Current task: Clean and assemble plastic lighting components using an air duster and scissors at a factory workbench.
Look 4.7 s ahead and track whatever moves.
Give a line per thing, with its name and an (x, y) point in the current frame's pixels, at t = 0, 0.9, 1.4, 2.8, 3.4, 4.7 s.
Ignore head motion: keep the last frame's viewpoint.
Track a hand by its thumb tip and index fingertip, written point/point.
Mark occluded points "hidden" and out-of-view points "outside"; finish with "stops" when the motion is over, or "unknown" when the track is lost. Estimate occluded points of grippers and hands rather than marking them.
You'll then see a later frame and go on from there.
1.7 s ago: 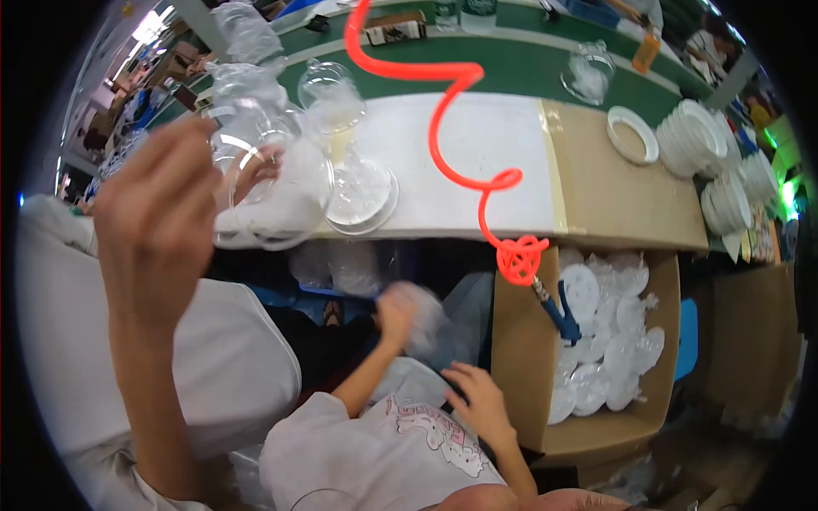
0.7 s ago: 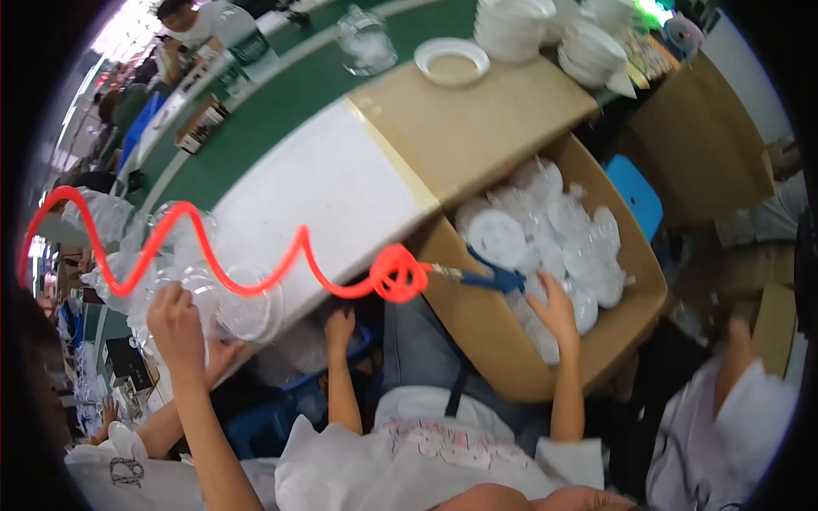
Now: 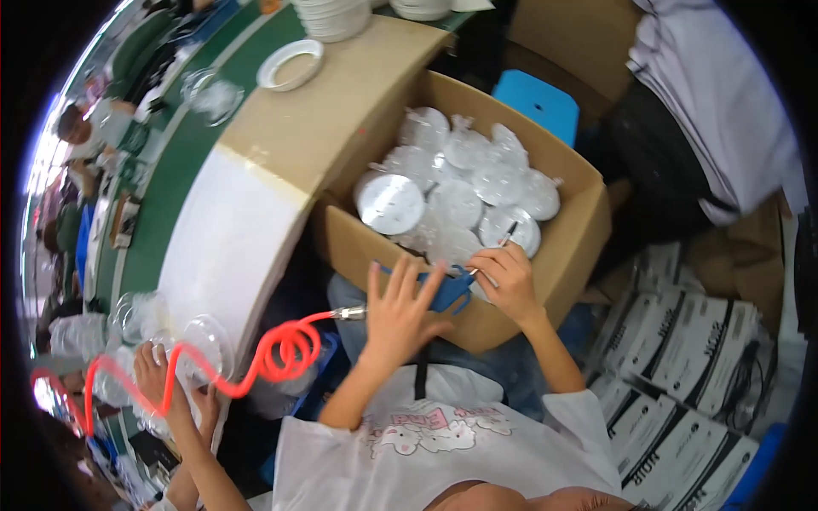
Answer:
blue air duster gun with red coiled hose: (447, 289) (494, 271) (541, 275) (469, 300) (475, 286) (474, 286)
white disc with clear plastic ornament: (424, 129) (424, 129) (422, 133) (409, 216) (411, 213) (399, 192)
left hand: (436, 316)/(428, 265) (387, 231)/(391, 208) (415, 131)/(412, 127) (405, 192)/(401, 184) (409, 192)/(410, 183) (400, 170)/(399, 157)
right hand: (478, 269)/(475, 260) (472, 278)/(468, 263) (525, 289)/(520, 274) (460, 324)/(452, 305) (480, 316)/(481, 301) (485, 311)/(484, 290)

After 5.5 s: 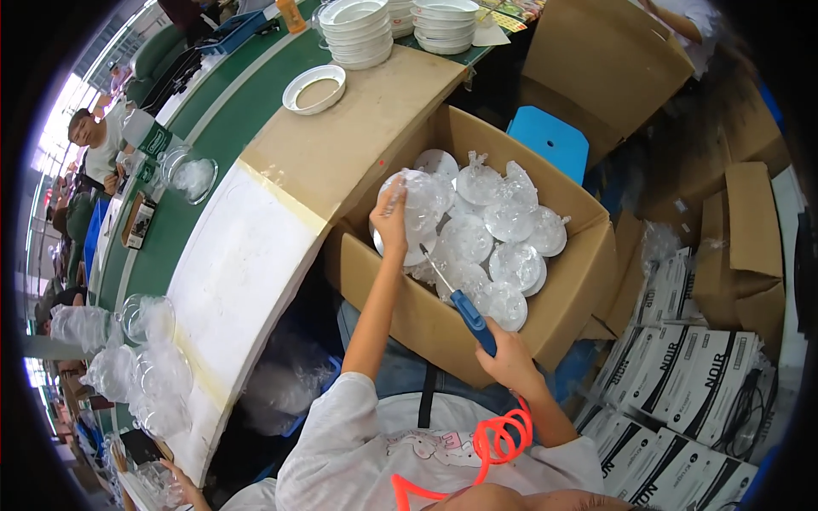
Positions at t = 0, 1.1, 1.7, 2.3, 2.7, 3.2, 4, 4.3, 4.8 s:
blue air duster gun with red coiled hose: (472, 319) (513, 312) (494, 322) (482, 314) (511, 319) (512, 316) (482, 297) (530, 286) (480, 286)
white disc with clear plastic ornament: (415, 204) (433, 230) (419, 211) (422, 214) (422, 246) (420, 239) (397, 205) (405, 228) (359, 281)
left hand: (405, 192)/(399, 177) (415, 204)/(419, 194) (435, 223)/(445, 200) (430, 215)/(430, 192) (410, 239)/(418, 226) (411, 237)/(420, 225) (416, 199)/(415, 184) (415, 192)/(414, 178) (354, 259)/(347, 248)
right hand: (482, 341)/(485, 325) (513, 338)/(516, 324) (497, 347)/(499, 331) (489, 339)/(491, 321) (516, 344)/(512, 328) (513, 346)/(515, 329) (486, 323)/(489, 307) (518, 316)/(518, 310) (474, 316)/(475, 317)

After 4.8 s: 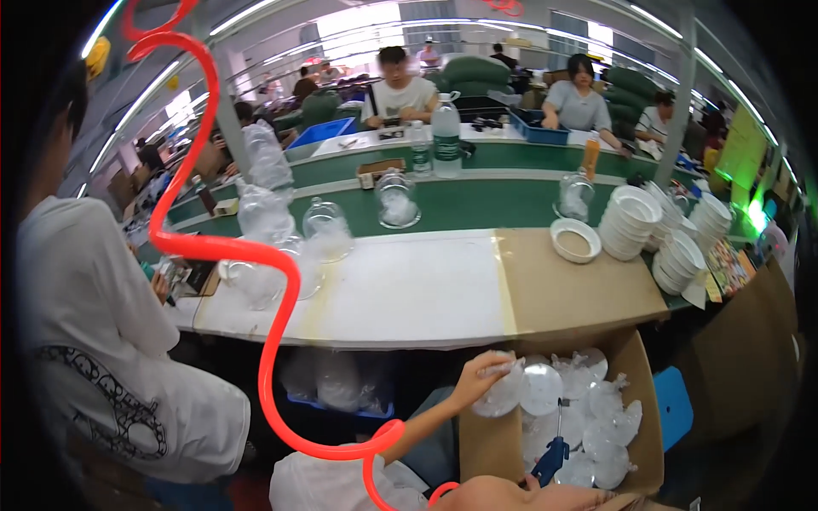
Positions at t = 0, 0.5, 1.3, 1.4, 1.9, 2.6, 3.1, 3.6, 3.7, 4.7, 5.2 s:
blue air duster gun with red coiled hose: (551, 460) (546, 457) (678, 244) (674, 223) (548, 370) (515, 460) (513, 460) (524, 483) (533, 499) outside outside
white disc with clear plastic ornament: (497, 386) (455, 354) (458, 285) stops
white disc with clear plastic ornament: (573, 376) (573, 376) (573, 376) (573, 376) (573, 376) (573, 376) (573, 376) (573, 376) (573, 376) (577, 382) (596, 380)
left hand: (507, 370)/(509, 360) (460, 329)/(457, 317) (461, 255)/(448, 239) (459, 255)/(435, 230) (516, 364)/(524, 342) (535, 423)/(545, 410) (535, 421)/(548, 403) (528, 417)/(536, 403) (532, 417)/(541, 401) (573, 381)/(564, 364) (593, 370)/(592, 365)
right hand: (528, 475)/(526, 477) (524, 475)/(526, 471) (653, 271)/(665, 256) (653, 254)/(658, 247) (540, 404)/(560, 373) (495, 474)/(508, 467) (493, 472)/(509, 463) (506, 493)/(516, 490) (512, 505)/(519, 503) outside outside

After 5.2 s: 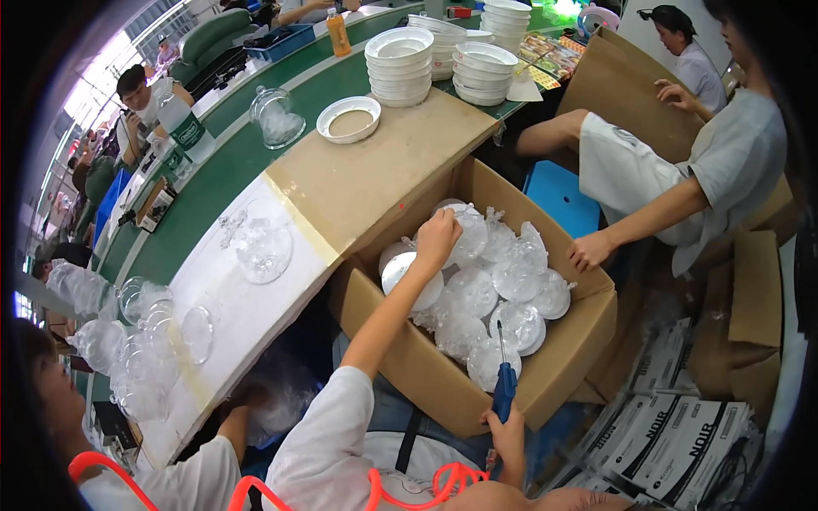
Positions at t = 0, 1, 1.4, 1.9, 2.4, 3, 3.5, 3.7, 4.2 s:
blue air duster gun with red coiled hose: (504, 390) (484, 367) (476, 364) (470, 365) (466, 378) (457, 378) (465, 390) (476, 386) (469, 392)
white disc with clear plastic ornament: (463, 234) (425, 297) (424, 295) (426, 295) (426, 295) (429, 295) (427, 278) (421, 260) (421, 262)
left hand: (455, 224)/(451, 219) (429, 273)/(419, 267) (432, 274)/(429, 255) (433, 272)/(434, 260) (435, 277)/(434, 263) (438, 274)/(435, 270) (424, 259)/(426, 250) (414, 247)/(415, 239) (411, 239)/(410, 235)
right hand: (490, 411)/(493, 407) (470, 389)/(473, 379) (462, 387)/(465, 368) (458, 389)/(459, 368) (454, 400)/(457, 396) (449, 400)/(456, 390) (455, 413)/(467, 393) (466, 409)/(478, 391) (470, 414)/(480, 391)

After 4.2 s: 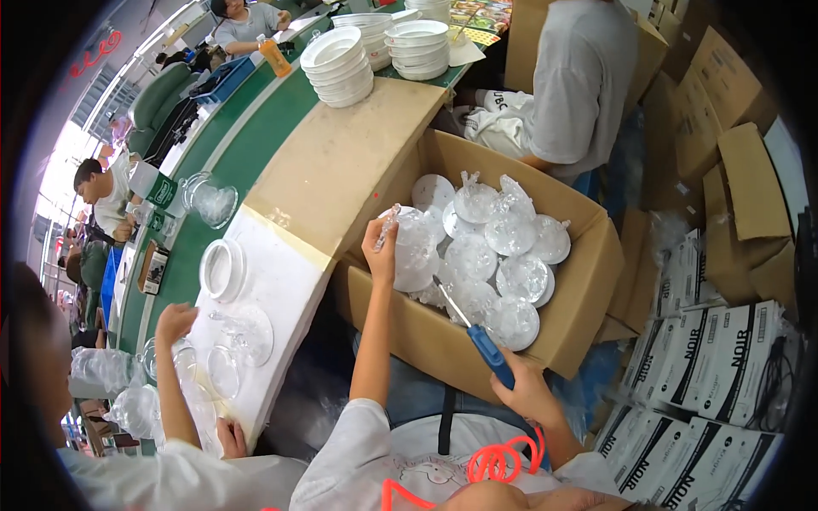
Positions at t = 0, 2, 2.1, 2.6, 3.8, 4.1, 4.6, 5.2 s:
blue air duster gun with red coiled hose: (489, 354) (493, 356) (492, 357) (499, 350) (536, 343) (516, 328) (530, 339) (524, 344)
white disc with clear plastic ornament: (409, 243) (394, 237) (394, 238) (402, 245) (419, 239) (431, 245) (442, 256) (432, 239)
left hand: (394, 224)/(394, 221) (361, 225)/(364, 223) (359, 227)/(360, 224) (357, 231)/(359, 227) (450, 255)/(465, 242) (459, 267)/(477, 256) (469, 282)/(485, 272) (446, 245)/(450, 227)
right hand: (496, 375)/(500, 350) (497, 377)/(498, 359) (498, 379)/(496, 360) (505, 372)/(499, 354) (543, 369)/(540, 344) (531, 355)/(526, 330) (545, 361)/(540, 339) (529, 374)/(530, 348)

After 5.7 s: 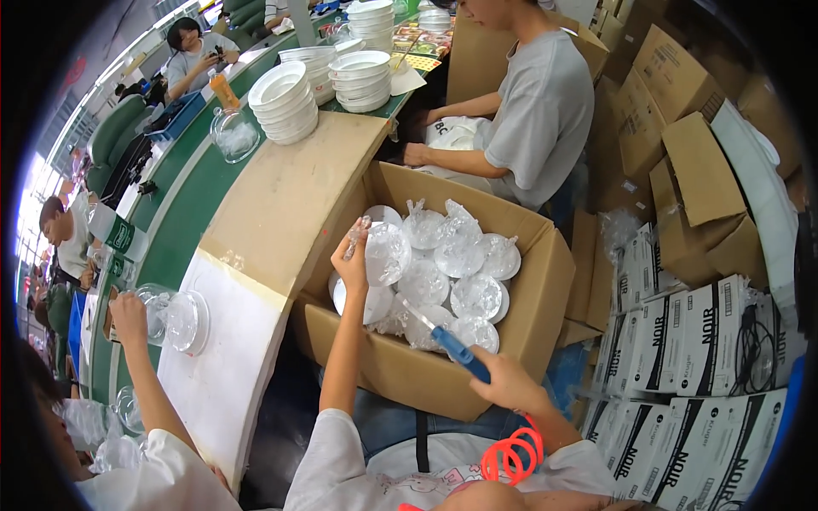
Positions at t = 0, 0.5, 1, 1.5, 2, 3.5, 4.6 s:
blue air duster gun with red coiled hose: (459, 353) (467, 354) (457, 369) (499, 331) (463, 321) (441, 340) (453, 340)
white disc with clear plastic ornament: (383, 252) (357, 254) (350, 255) (368, 286) (413, 363) (410, 372) (407, 371)
left hand: (363, 231)/(360, 220) (345, 239)/(340, 228) (335, 242)/(329, 231) (384, 317)/(402, 297) (430, 414)/(456, 411) (428, 419)/(456, 419) (425, 418)/(451, 417)
right hand: (471, 380)/(467, 356) (477, 380)/(476, 360) (470, 393)/(466, 368) (486, 363)/(485, 337) (462, 346)/(458, 318) (451, 358)/(446, 330) (454, 354)/(451, 328)

